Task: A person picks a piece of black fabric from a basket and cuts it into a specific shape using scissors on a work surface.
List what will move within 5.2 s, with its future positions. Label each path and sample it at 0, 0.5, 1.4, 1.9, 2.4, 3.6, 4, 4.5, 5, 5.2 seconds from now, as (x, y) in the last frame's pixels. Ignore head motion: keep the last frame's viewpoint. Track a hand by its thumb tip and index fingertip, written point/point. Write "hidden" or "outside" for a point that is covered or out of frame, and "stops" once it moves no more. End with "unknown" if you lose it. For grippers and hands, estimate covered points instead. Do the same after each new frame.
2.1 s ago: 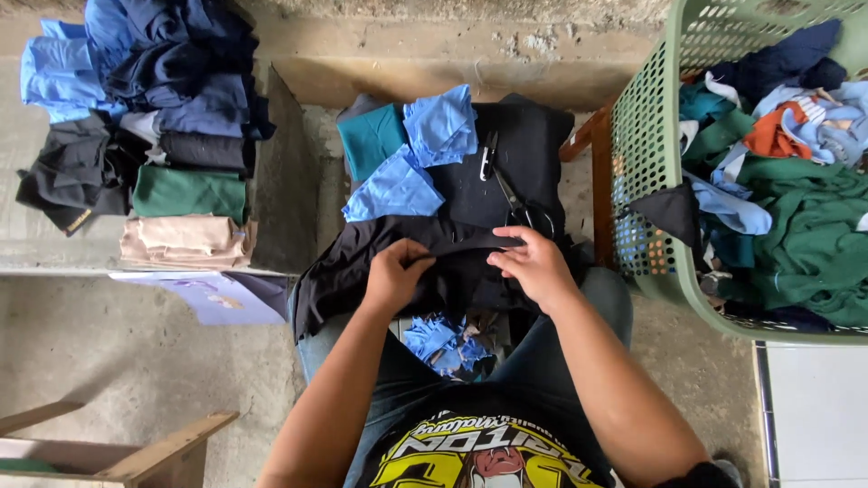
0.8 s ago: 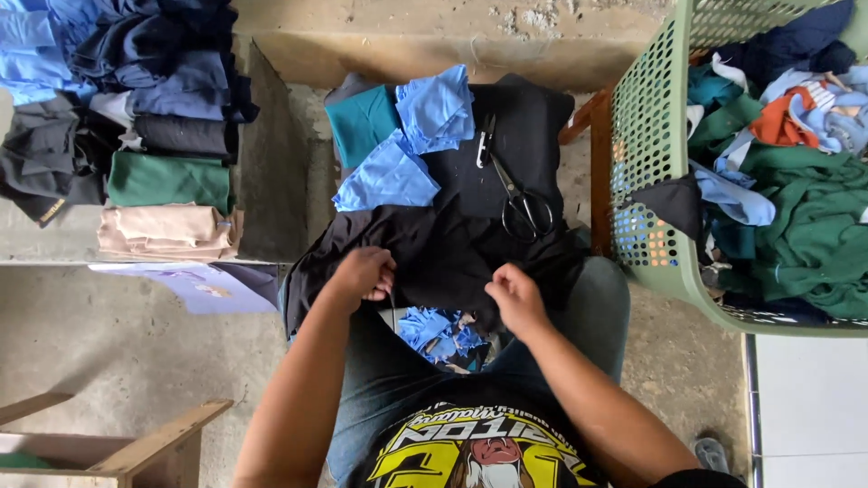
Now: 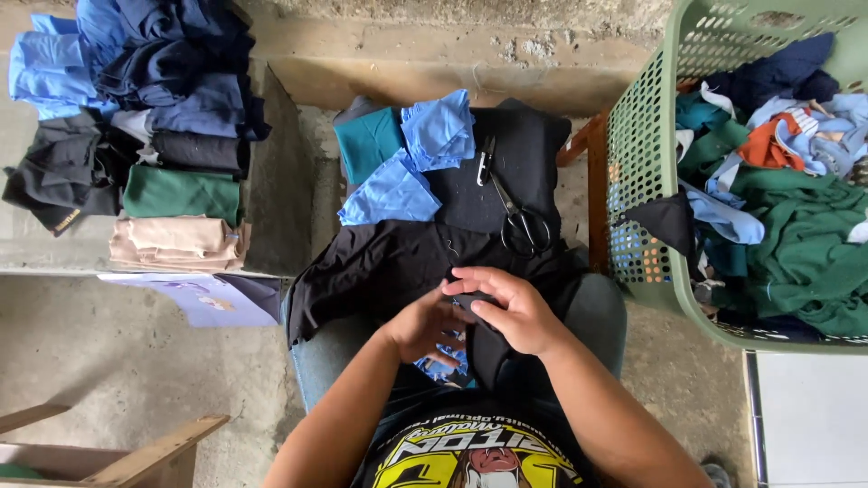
black fabric piece: (477, 314) (463, 290) (448, 271) (446, 276) (456, 275) (466, 279) (458, 276) (421, 283) (418, 285) (430, 284)
large black-handled scissors: (514, 211) (514, 211) (514, 211) (514, 211) (514, 211) (536, 244) (533, 246) (478, 289) stops
left hand: (446, 279)/(472, 316) (418, 283)/(411, 276) (393, 286)/(398, 254) (398, 243)/(395, 240) (416, 252)/(399, 254) (436, 249)/(432, 248) (410, 250)/(419, 244) (379, 259)/(395, 253) (384, 256)/(406, 248) (433, 291)/(424, 284)
right hand: (473, 306)/(451, 270) (499, 301)/(507, 267) (490, 284)/(498, 257) (493, 293)/(499, 289) (527, 244)/(529, 241) (524, 259)/(544, 262) (512, 285)/(526, 256) (454, 315)/(471, 300) (438, 309)/(453, 294) (450, 306)/(468, 296)

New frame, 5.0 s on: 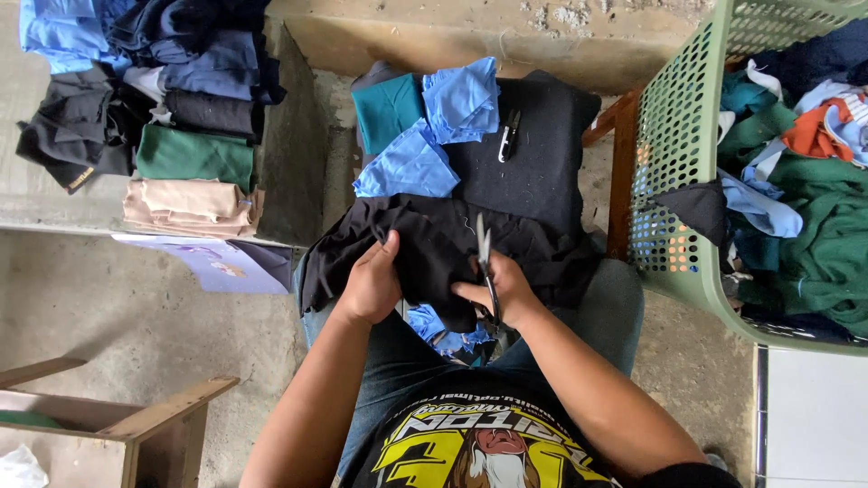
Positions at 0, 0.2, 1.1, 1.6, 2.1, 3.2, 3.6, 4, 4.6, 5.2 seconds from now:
black fabric piece: (431, 266) (444, 266) (435, 260) (430, 262) (427, 257) (428, 250) (430, 247) (431, 250) (439, 257) (447, 268)
large black-handled scissors: (486, 266) (490, 269) (502, 282) (482, 298) (472, 298) (477, 293) (485, 294) (486, 297) (498, 244) (507, 244)
left hand: (398, 235)/(421, 228) (448, 273)/(438, 265) (437, 277)/(420, 231) (440, 286)/(405, 205) (439, 276)/(405, 206) (436, 268)/(411, 202) (423, 257)/(415, 209) (422, 256)/(416, 206) (440, 275)/(438, 221) (464, 285)/(461, 275)
right hand: (451, 291)/(467, 277) (463, 289)/(482, 280) (493, 314)/(502, 292) (467, 320)/(476, 308) (462, 320)/(468, 314) (459, 318)/(484, 314) (473, 320)/(488, 319) (471, 320)/(486, 316) (464, 274)/(479, 263) (470, 273)/(485, 261)

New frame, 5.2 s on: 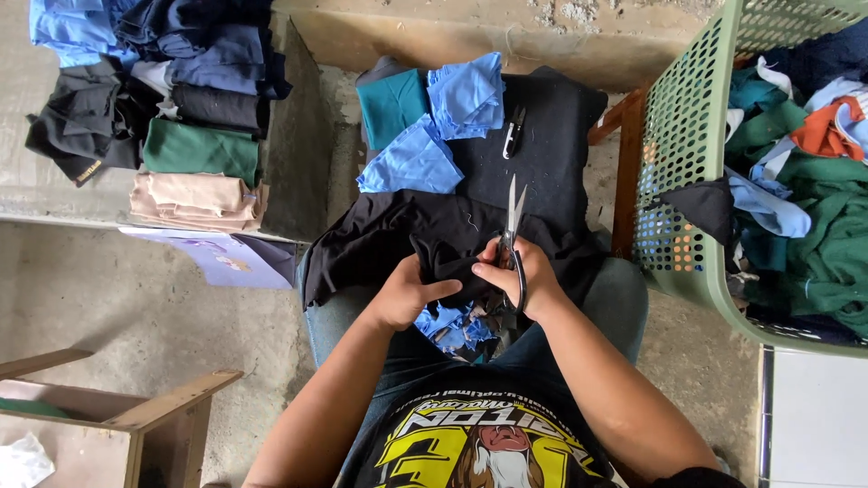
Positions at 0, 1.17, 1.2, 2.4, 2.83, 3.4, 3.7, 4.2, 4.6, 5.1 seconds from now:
large black-handled scissors: (510, 241) (497, 307) (497, 307) (487, 302) (484, 303) (488, 307) (487, 304) stops
left hand: (466, 282)/(464, 272) (460, 285)/(456, 261) (460, 286)/(457, 260) (452, 285)/(452, 254) (453, 289)/(454, 253) (451, 289)/(451, 247) (451, 291)/(452, 249) (456, 294)/(455, 251) (460, 293)/(457, 248) (452, 283)/(451, 238)
right hand: (473, 270)/(487, 258) (492, 349)/(500, 333) (491, 349)/(498, 333) (472, 329)/(491, 332) (470, 333)/(496, 331) (492, 350)/(490, 336) (481, 342)/(485, 331) (469, 331)/(477, 322) (462, 322)/(478, 321) (460, 335)/(486, 326)

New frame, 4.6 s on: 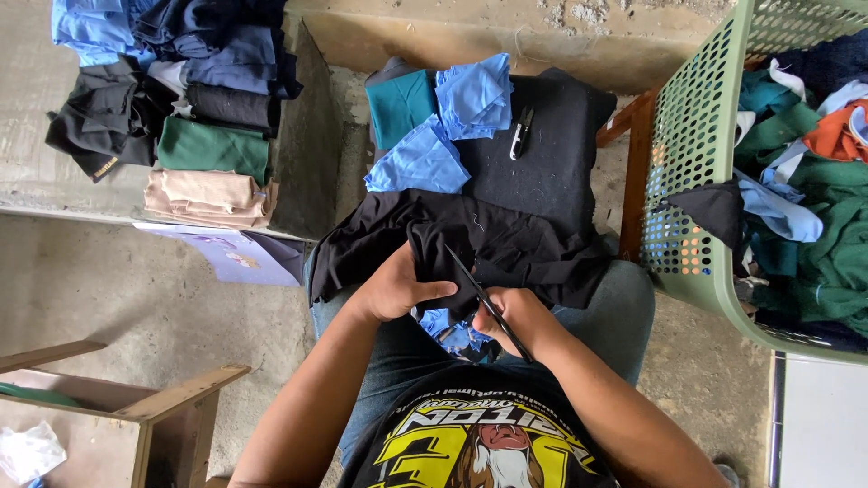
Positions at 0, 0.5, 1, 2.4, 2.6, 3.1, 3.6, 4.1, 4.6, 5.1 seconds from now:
black fabric piece: (439, 264) (435, 262) (436, 280) (442, 283) (439, 285) (439, 290) (436, 290) (438, 302) (434, 309) (425, 300)
left hand: (463, 291)/(461, 246) (455, 280)/(455, 236) (441, 270)/(454, 245) (453, 279)/(464, 256) (435, 265)/(446, 251) (440, 265)/(450, 271) (441, 257)/(448, 272) (445, 272)/(448, 289) (449, 279)/(446, 303) (438, 269)/(451, 282)
right hand: (465, 320)/(481, 320) (462, 333)/(489, 325) (474, 344)/(482, 328) (456, 320)/(485, 321) (463, 323)/(485, 322) (469, 324)/(480, 322) (477, 315)/(484, 332) (476, 313)/(484, 334) (469, 324)/(489, 342) (475, 326)/(478, 340)

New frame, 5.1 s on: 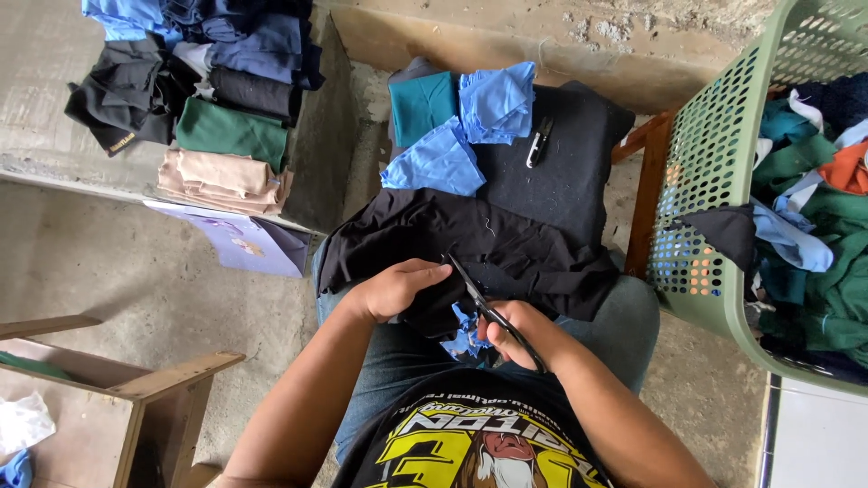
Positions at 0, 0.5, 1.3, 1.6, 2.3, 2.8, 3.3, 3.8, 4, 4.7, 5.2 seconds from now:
black fabric piece: (437, 298) (432, 302) (427, 303) (427, 305) (427, 308) (446, 307) (440, 294) (476, 282) (478, 263) (486, 259) (491, 236)
large black-handled scissors: (481, 301) (476, 299) (472, 305) (469, 304) (469, 305) (520, 283) (509, 306) (548, 271) (565, 263) (578, 256) (575, 228)
left hand: (452, 268)/(463, 282) (448, 270)/(456, 275) (444, 281)/(447, 280) (455, 284)/(456, 283) (456, 291)/(456, 291) (447, 290)/(465, 300) (419, 269)/(437, 275) (451, 293)/(441, 278) (409, 224)/(422, 221) (436, 246)/(431, 227) (444, 220)/(449, 207)
right hand: (485, 327)/(484, 343) (472, 324)/(486, 343) (471, 330)/(482, 343) (467, 330)/(481, 345) (463, 330)/(483, 340) (477, 318)/(494, 301) (478, 344)/(500, 313) (500, 300)/(528, 294) (519, 282)/(543, 278) (538, 267)/(557, 267) (532, 242)/(557, 236)

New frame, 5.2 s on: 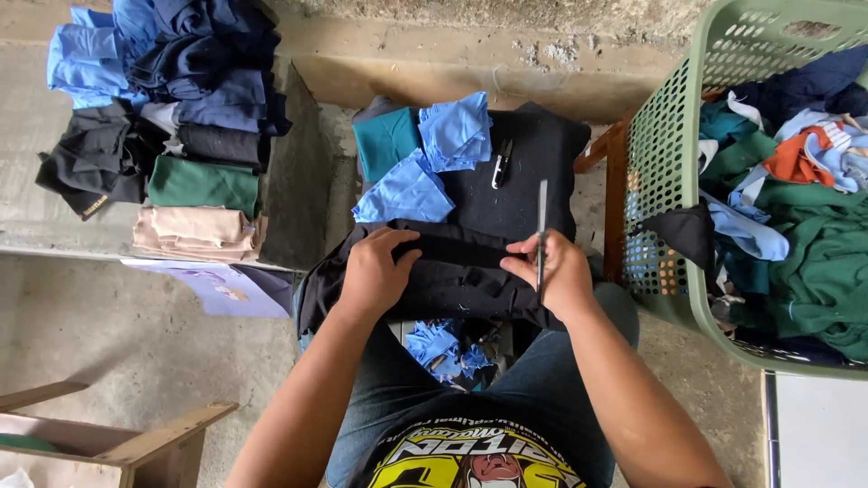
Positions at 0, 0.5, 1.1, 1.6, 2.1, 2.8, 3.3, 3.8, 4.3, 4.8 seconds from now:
black fabric piece: (461, 260) (463, 273) (448, 287) (463, 271) (465, 279) (452, 306) (459, 296) (463, 308) (458, 306) (466, 286)
large black-handled scissors: (541, 244) (553, 240) (513, 234) (539, 212) (543, 233) (519, 309) (511, 300) (500, 287) (495, 275) (508, 249)
left hand: (413, 250)/(417, 237) (424, 274)/(426, 251) (411, 252)/(418, 247) (429, 259)/(425, 234) (435, 267)/(435, 262) (407, 301)/(419, 293) (427, 310)/(423, 306) (471, 323)/(469, 309) (456, 312)/(452, 300) (448, 284)/(439, 269)
right hand: (502, 262)/(525, 253) (515, 258)/(528, 245) (493, 277)/(502, 239) (513, 250)/(521, 229) (507, 270)/(524, 250) (490, 318)/(510, 312) (495, 306)/(507, 295) (467, 295)/(483, 304) (463, 306)/(483, 296) (484, 280)/(499, 270)

